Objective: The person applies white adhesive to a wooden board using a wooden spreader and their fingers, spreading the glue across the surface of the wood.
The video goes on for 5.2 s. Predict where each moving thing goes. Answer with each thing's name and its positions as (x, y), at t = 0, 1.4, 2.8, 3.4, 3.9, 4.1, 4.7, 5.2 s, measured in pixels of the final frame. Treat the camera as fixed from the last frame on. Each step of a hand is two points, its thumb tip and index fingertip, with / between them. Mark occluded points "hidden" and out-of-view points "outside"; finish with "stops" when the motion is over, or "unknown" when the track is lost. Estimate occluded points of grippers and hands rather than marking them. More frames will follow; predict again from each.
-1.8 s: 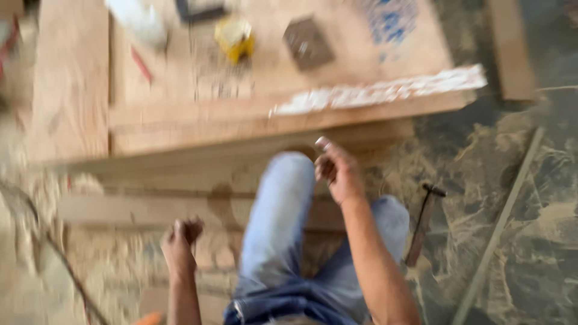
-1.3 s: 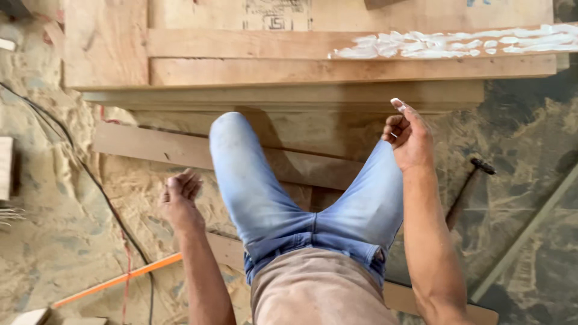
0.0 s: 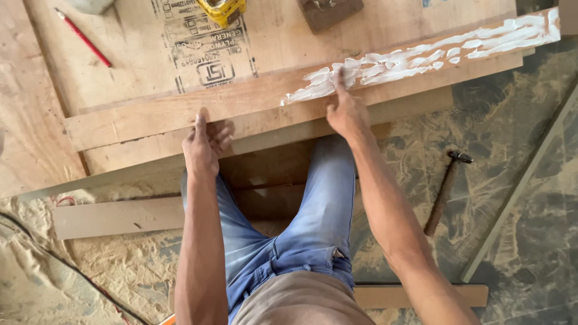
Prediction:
yellow glue tub: (221, 10) (221, 10) (180, 48) (189, 56) (189, 49) (189, 55) (187, 28) (163, 37)
wooden spreader stick: hidden hidden (159, 45) (162, 73) (186, 78) (197, 88) (253, 76) (228, 116)
long wooden strip with glue: (307, 87) (311, 74) stops
left hand: (198, 116)/(212, 120) (200, 77)/(212, 87) (185, 94)/(165, 61) (191, 99)/(179, 87) (202, 98)/(177, 79) (204, 98)/(186, 86) (191, 69)/(182, 63) (132, 92)/(146, 98)
right hand: (330, 107)/(341, 67) (278, 67)/(277, 52) (185, 60)/(165, 15) (195, 85)/(160, 42) (213, 94)/(211, 70) (217, 95)/(219, 75) (287, 95)/(293, 89) (256, 125)/(258, 115)

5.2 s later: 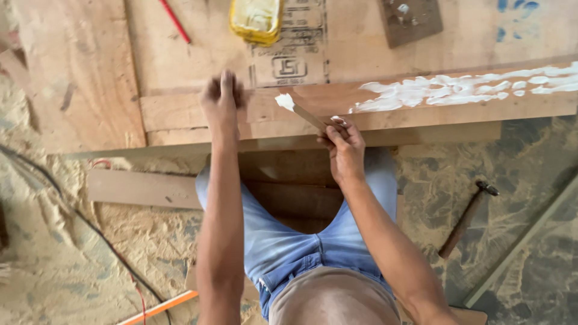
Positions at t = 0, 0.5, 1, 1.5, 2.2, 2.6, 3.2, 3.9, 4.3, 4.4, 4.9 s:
wooden spreader stick: (305, 115) (288, 91) (297, 93) (264, 109) (277, 113) (298, 103) (248, 9) hidden hidden hidden hidden
long wooden strip with glue: (366, 97) (366, 97) (366, 97) (358, 86) (358, 85) (357, 83) (392, 89) (356, 90) (355, 94) stops
left hand: (225, 73)/(234, 81) (275, 121)/(268, 95) (135, 125)/(93, 117) (220, 109)/(235, 116) (222, 109)/(241, 118) (222, 108)/(241, 118) (221, 113)/(238, 125) stops
right hand: (331, 129)/(334, 120) (312, 109)/(317, 99) (320, 112)/(325, 97) (285, 123)/(286, 105) (289, 129)/(292, 111) (322, 115)/(309, 78) (250, 45)/(254, 16) (259, 126)/(267, 104) (268, 135)/(269, 111) (270, 134)/(275, 111) (323, 114)/(332, 98)

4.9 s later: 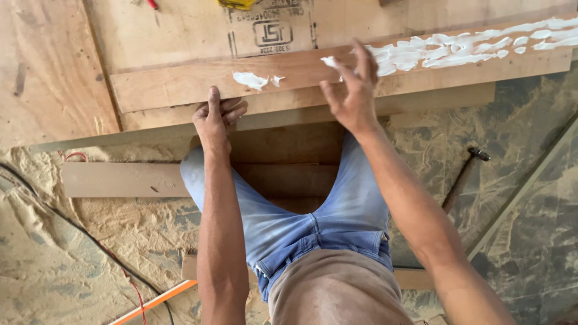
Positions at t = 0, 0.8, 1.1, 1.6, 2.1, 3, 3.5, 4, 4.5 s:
left hand: (213, 89)/(230, 100) (216, 89)/(231, 99) (215, 90)/(233, 100) (215, 89)/(233, 101) (214, 90)/(231, 100) (212, 92)/(230, 101) (213, 91)/(231, 101) (200, 128)/(207, 125) (224, 123)/(237, 116)
right hand: (321, 84)/(329, 66) (321, 78)/(321, 50) (314, 83)/(311, 54) (297, 83)/(290, 58) (339, 93)/(354, 59) (279, 120)/(296, 81) (266, 115)/(272, 73) (340, 90)/(351, 55) (327, 92)/(335, 57)

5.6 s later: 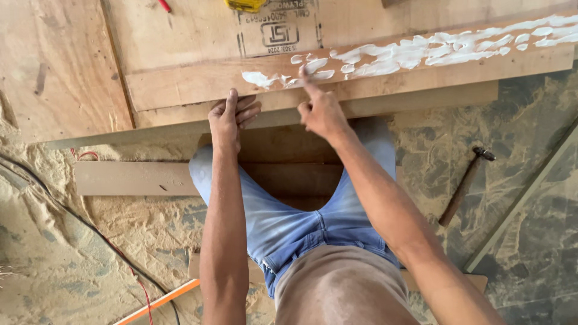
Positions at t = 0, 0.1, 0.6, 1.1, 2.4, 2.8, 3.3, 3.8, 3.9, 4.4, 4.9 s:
long wooden strip with glue: (354, 63) (353, 63) (350, 64) (340, 62) (338, 63) (343, 62) (336, 61) (340, 59) stops
left hand: (232, 90)/(245, 97) (231, 90)/(244, 96) (216, 89)/(234, 100) (201, 92)/(220, 102) (200, 96)/(215, 103) (188, 96)/(202, 100) (181, 100)/(192, 103) (184, 98)/(193, 99) stops
right hand: (305, 106)/(307, 66) (299, 107)/(301, 66) (276, 103)/(284, 66) (265, 99)/(277, 59) (215, 102)/(217, 72) (251, 112)/(252, 69) (216, 126)/(202, 84) (229, 130)/(223, 86) (227, 132)/(217, 90) (253, 114)/(249, 83) (282, 109)/(289, 69)

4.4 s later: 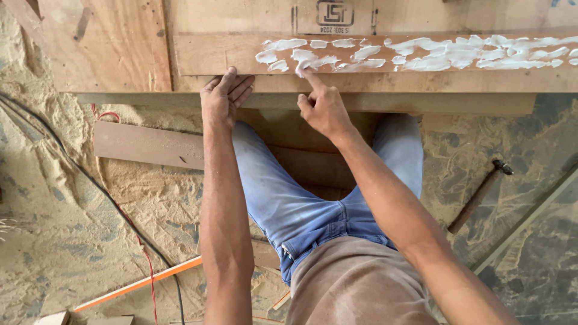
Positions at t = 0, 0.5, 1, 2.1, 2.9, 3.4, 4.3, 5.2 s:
right hand: (303, 95)/(304, 63) (334, 95)/(347, 56) (318, 87)/(327, 53) (290, 96)/(302, 51) (261, 96)/(258, 49) (250, 87)/(249, 76) (333, 94)/(357, 53) (279, 102)/(284, 59)

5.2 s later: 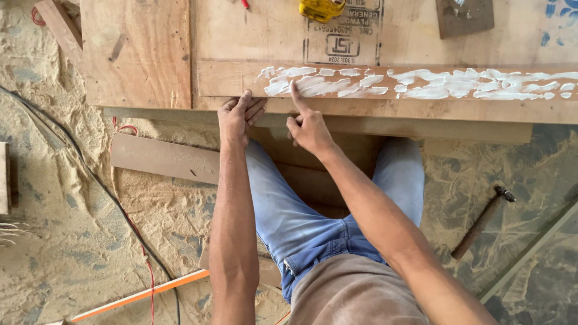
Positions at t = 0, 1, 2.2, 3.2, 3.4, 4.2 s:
yellow glue tub: (322, 9) (322, 9) (322, 9) (322, 9) (322, 9) outside
long wooden strip with glue: (399, 83) (408, 86) (404, 82) (416, 83) stops
left hand: (247, 91)/(253, 95) (246, 91)/(251, 93) (248, 88)/(252, 92) (264, 64)/(267, 76) (310, 25)/outside (343, 10)/outside
right hand: (289, 122)/(295, 82) (369, 110)/(390, 81) (400, 118)/(425, 88) (372, 51)/(385, 11) (332, 12)/outside outside

